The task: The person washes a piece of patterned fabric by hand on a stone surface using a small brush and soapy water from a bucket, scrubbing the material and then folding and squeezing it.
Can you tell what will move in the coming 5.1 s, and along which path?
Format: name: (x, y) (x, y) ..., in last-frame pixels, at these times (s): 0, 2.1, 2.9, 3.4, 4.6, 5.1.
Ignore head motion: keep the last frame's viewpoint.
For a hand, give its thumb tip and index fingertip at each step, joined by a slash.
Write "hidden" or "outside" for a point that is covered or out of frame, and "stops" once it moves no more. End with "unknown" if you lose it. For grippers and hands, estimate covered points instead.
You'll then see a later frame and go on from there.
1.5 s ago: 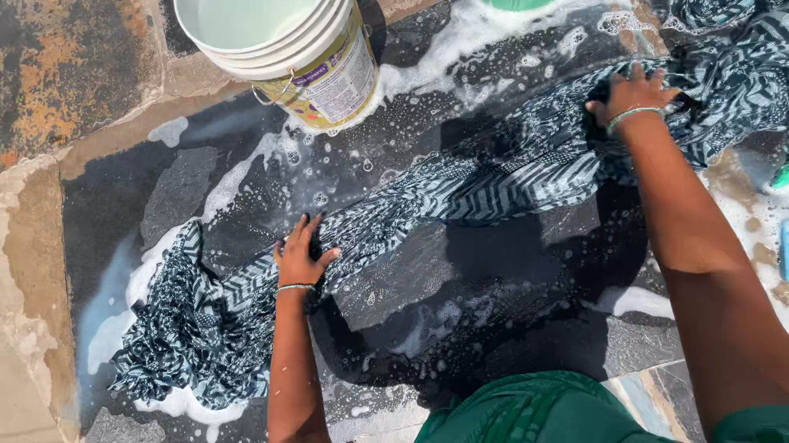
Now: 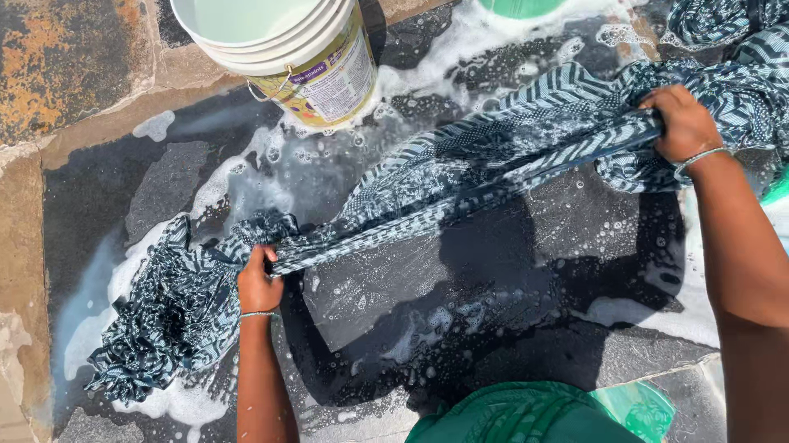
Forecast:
dark blue patterned fabric: (462, 178) (419, 146) (434, 84) (433, 167) (482, 189) (418, 58)
left hand: (275, 264)/(268, 246) (279, 245)/(261, 222) (207, 173)/(200, 159) (346, 304)/(326, 284) (289, 317)/(278, 283) (243, 188)/(213, 173)
right hand: (654, 120)/(647, 98) (593, 125)/(600, 66) unknown

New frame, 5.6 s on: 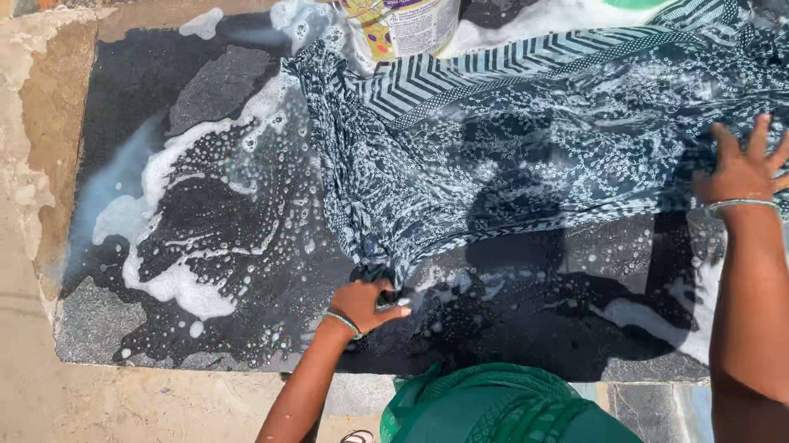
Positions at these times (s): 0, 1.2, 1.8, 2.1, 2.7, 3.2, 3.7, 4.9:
dark blue patterned fabric: (530, 141) (545, 116) (527, 115) (507, 142) (482, 175) (486, 167) (477, 162) (493, 149)
blue soap bar: hidden hidden outside outside (765, 268) (414, 245) (345, 282) (699, 270)
left hand: (398, 301)/(386, 282) (443, 138)/(440, 108) (376, 223)/(355, 200) (387, 249)/(387, 244) (368, 279)/(350, 276) (339, 289)/(336, 282) (321, 303)/(318, 276) (280, 307)/(281, 284)

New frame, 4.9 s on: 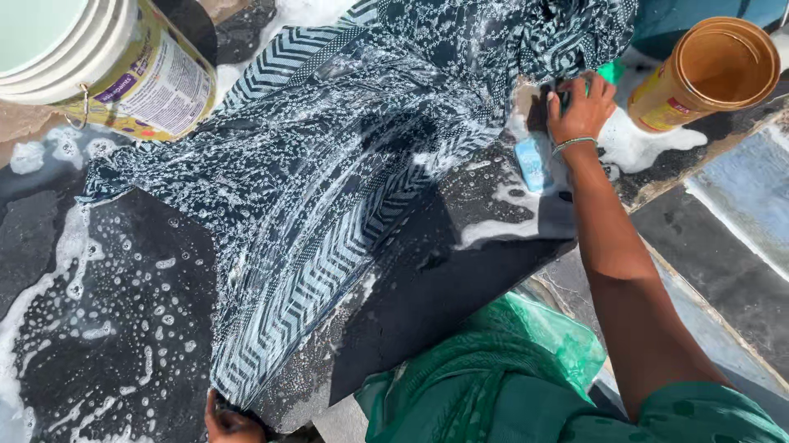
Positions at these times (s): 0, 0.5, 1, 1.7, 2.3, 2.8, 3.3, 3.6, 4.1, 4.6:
dark blue patterned fabric: (351, 160) (347, 188) (316, 221) (323, 209) (315, 222) (310, 215) (339, 200) (339, 189) (342, 172) (329, 173)
small green scrub brush: (592, 81) (416, 186) (337, 206) (363, 195) (304, 205) (331, 167) (358, 127) (277, 335) (300, 294) (347, 220)
left hand: (219, 412)/(210, 390) (205, 400)/(195, 387) (196, 408)/(184, 391) (200, 413)/(186, 389) (194, 418)/(178, 399) outside/(141, 440) outside (222, 323)/(214, 313) (266, 276)/(255, 269) (248, 295)/(236, 290)
right hand: (548, 100)/(567, 86) (443, 171)/(445, 147) (393, 202)/(376, 181) (429, 164)/(420, 154) (385, 188)/(374, 173) (313, 131)/(296, 119) (430, 123)/(421, 106) (319, 317)/(294, 311) (343, 281)/(327, 270) (389, 239)/(370, 221)

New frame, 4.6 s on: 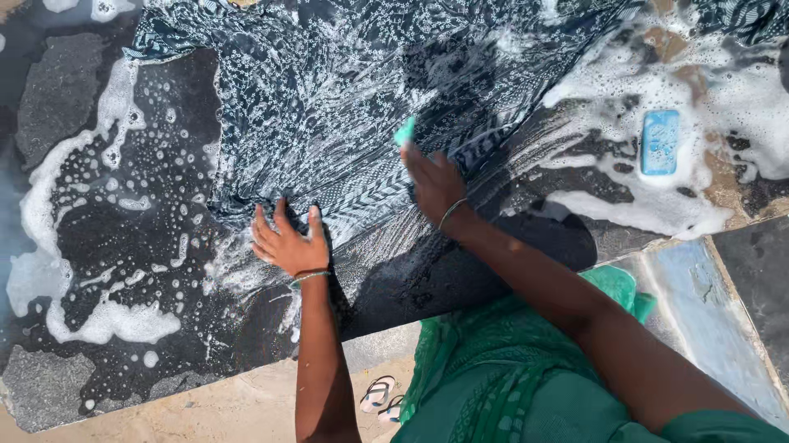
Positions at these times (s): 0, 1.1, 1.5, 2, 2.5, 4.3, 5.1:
dark blue patterned fabric: (376, 92) (378, 105) (359, 110) (358, 109) (351, 109) (369, 103) (366, 101)
small green scrub brush: (409, 145) (366, 171) (641, 29) (482, 95) (462, 55) (350, 191) (465, 79)
left hand: (282, 216)/(270, 210) (246, 239)/(235, 213) (207, 258)/(199, 249) (374, 235)/(365, 212) (327, 206)/(317, 202) (308, 240)/(295, 224) (296, 242)/(281, 232)
right hand: (433, 175)/(416, 152) (384, 195)/(373, 185) (621, 60)/(618, 30) (492, 128)/(490, 124) (463, 80)/(459, 76) (389, 190)/(390, 182) (491, 112)/(470, 85)

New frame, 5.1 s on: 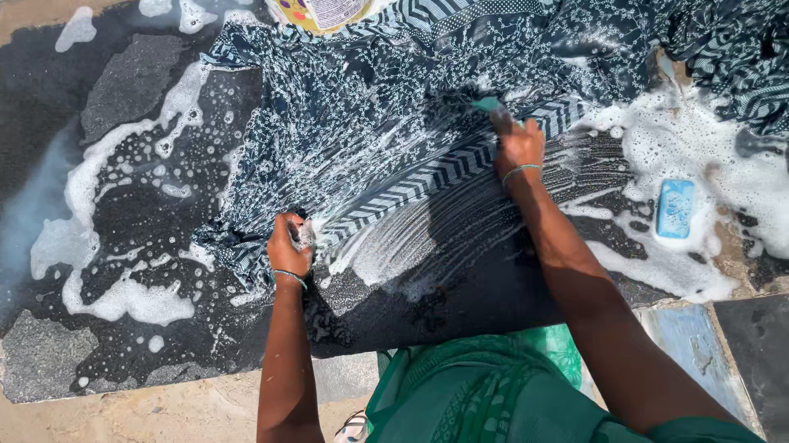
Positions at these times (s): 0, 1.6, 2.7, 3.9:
dark blue patterned fabric: (401, 117) (434, 127) (444, 133) (506, 142)
small green scrub brush: (494, 114) (345, 198) (564, 57) (347, 173)
left hand: (310, 233)/(299, 221) (281, 263)/(261, 230) (278, 262)/(248, 224) (308, 252)/(292, 212)
right hand: (514, 149)/(499, 121) (378, 208)/(378, 203) (561, 85)/(563, 61) (384, 179)/(367, 165)

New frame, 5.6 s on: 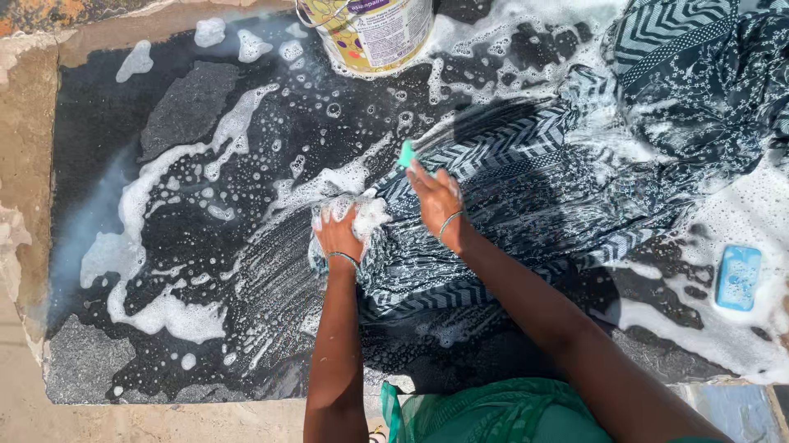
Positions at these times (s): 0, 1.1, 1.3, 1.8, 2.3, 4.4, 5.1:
dark blue patterned fabric: (542, 191) (535, 195) (533, 189) (539, 181) (524, 182) (469, 177) (468, 178)
small green scrub brush: (411, 162) (487, 117) (364, 187) (335, 224) (383, 183) (324, 237) (332, 284)
left hand: (335, 239)/(335, 205) (313, 247)/(306, 225) (277, 278)/(260, 246) (292, 253)/(299, 224) (256, 245)/(252, 220) (270, 246)/(248, 226) (264, 245)/(242, 232)
right hand: (438, 185)/(439, 167) (498, 165)/(489, 144) (417, 188)/(400, 175) (398, 209)/(380, 197) (429, 202)/(414, 185) (374, 245)/(350, 228) (374, 263)/(347, 263)

